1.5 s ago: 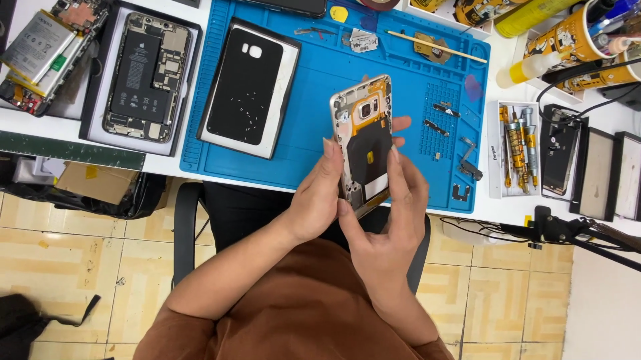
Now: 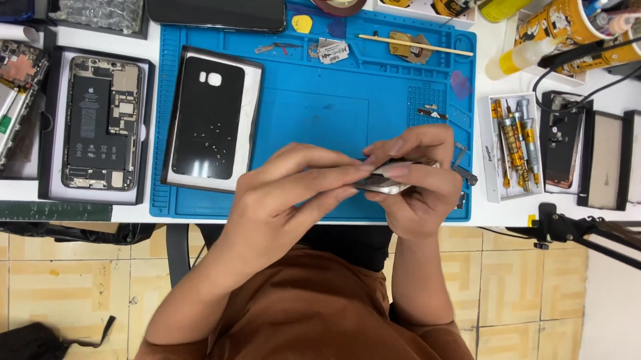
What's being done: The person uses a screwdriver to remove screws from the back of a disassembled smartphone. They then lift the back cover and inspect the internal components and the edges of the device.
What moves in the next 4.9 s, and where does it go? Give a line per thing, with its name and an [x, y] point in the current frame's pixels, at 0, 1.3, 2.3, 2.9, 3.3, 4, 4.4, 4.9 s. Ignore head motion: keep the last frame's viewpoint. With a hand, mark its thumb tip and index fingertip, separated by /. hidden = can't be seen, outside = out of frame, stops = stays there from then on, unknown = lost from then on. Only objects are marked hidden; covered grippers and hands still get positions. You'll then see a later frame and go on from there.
gold smartphone with exposed back: [379, 175] [361, 154] [363, 151] [361, 151] [359, 150] [361, 147] [361, 152] [362, 153]
left hand: [346, 188]/[364, 167] [352, 177]/[356, 163] [361, 172]/[360, 156] [359, 173]/[356, 159] [358, 171]/[355, 159] [358, 171]/[357, 157] [363, 175]/[369, 165] [365, 180]/[375, 166]
right hand: [371, 190]/[389, 172] [362, 188]/[385, 154] [365, 176]/[407, 164] [374, 180]/[410, 167] [378, 179]/[411, 167] [372, 177]/[403, 157] [387, 189]/[415, 163] [385, 185]/[416, 158]

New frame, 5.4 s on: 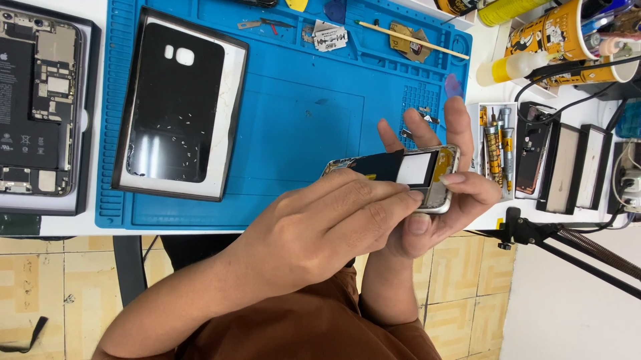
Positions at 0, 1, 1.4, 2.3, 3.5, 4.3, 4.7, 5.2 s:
gold smartphone with exposed back: [391, 176] [389, 160] [391, 160] [382, 183] [363, 197] [318, 134] [321, 134] [322, 143]
left hand: [398, 211]/[412, 196] [378, 199]/[402, 186] [375, 214]/[403, 184] [360, 215]/[372, 215] [352, 222]/[261, 131] [341, 189]/[305, 61] [346, 187]/[311, 63] [346, 192]/[319, 69]
right hand: [419, 214]/[448, 183] [433, 182]/[453, 154] [430, 182]/[453, 154] [422, 227]/[448, 209] [431, 234]/[431, 216] [361, 179]/[362, 152] [352, 172]/[357, 152] [351, 165]/[361, 137]

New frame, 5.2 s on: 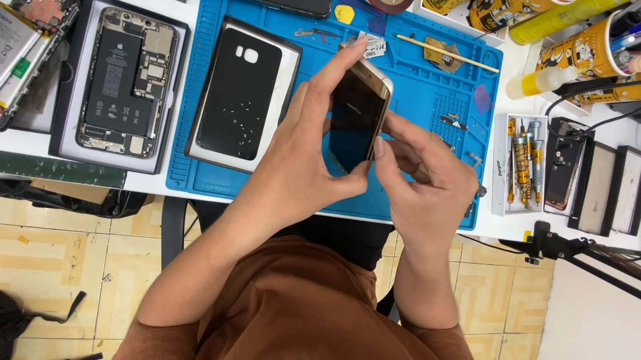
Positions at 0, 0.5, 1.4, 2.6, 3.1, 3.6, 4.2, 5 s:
gold smartphone with exposed back: [358, 117] [360, 120] [362, 120] [360, 105] [365, 111] [400, 134] [409, 149] [426, 165]
left hand: [374, 161]/[363, 49] [368, 169]/[369, 55] [368, 170]/[368, 53] [372, 143]/[358, 36] [378, 130]/[334, 47] [390, 140]/[356, 70] [397, 185]/[351, 91] [425, 195]/[435, 141]
right hand: [380, 141]/[390, 117] [392, 128]/[405, 108] [397, 124]/[411, 106] [364, 180]/[371, 147] [382, 193]/[392, 162] [430, 195]/[437, 170] [455, 190]/[452, 163] [463, 171]/[443, 151]

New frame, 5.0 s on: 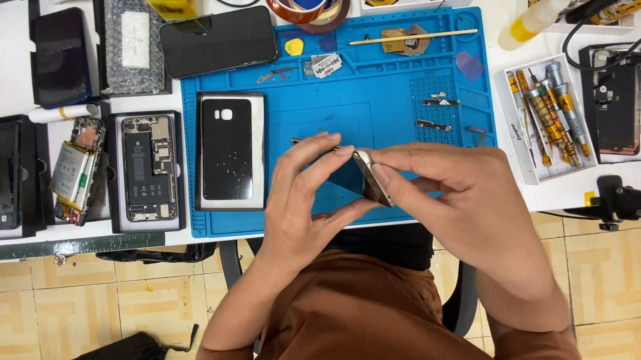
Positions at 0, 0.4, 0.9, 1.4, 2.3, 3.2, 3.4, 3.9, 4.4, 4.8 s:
left hand: [379, 198]/[348, 152] [378, 200]/[343, 160] [376, 196]/[340, 157] [372, 197]/[340, 168] [370, 196]/[344, 177] [363, 193]/[332, 168] [359, 194]/[326, 166] [358, 190]/[322, 152] stops
right hand: [380, 173]/[361, 158] [378, 181]/[360, 162] [374, 181]/[359, 161] [374, 194]/[359, 173] [372, 196]/[359, 172] [383, 211]/[354, 171] [382, 210]/[352, 168] [376, 202]/[355, 161] [375, 198]/[356, 162] [373, 198]/[355, 162]

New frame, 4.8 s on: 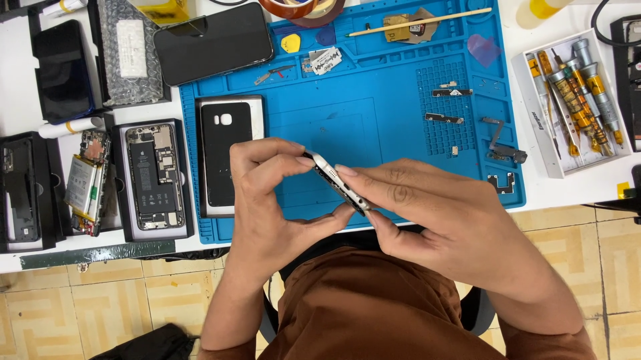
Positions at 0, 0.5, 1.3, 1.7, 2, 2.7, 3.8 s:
gold smartphone with exposed back: [335, 181] [331, 174] [294, 138] [277, 122] [280, 120] [268, 117] [294, 171]
left hand: [352, 199]/[308, 165] [344, 195]/[296, 130] [322, 165]/[243, 96] [293, 135]/[236, 89] [298, 134]/[238, 88] [277, 124]/[207, 67] [295, 209]/[241, 115]
right hand: [371, 209]/[346, 176] [367, 207]/[348, 162] [332, 180]/[322, 156] [328, 175]/[316, 151] [324, 174]/[312, 150] [330, 174]/[322, 157] [327, 228]/[326, 149]

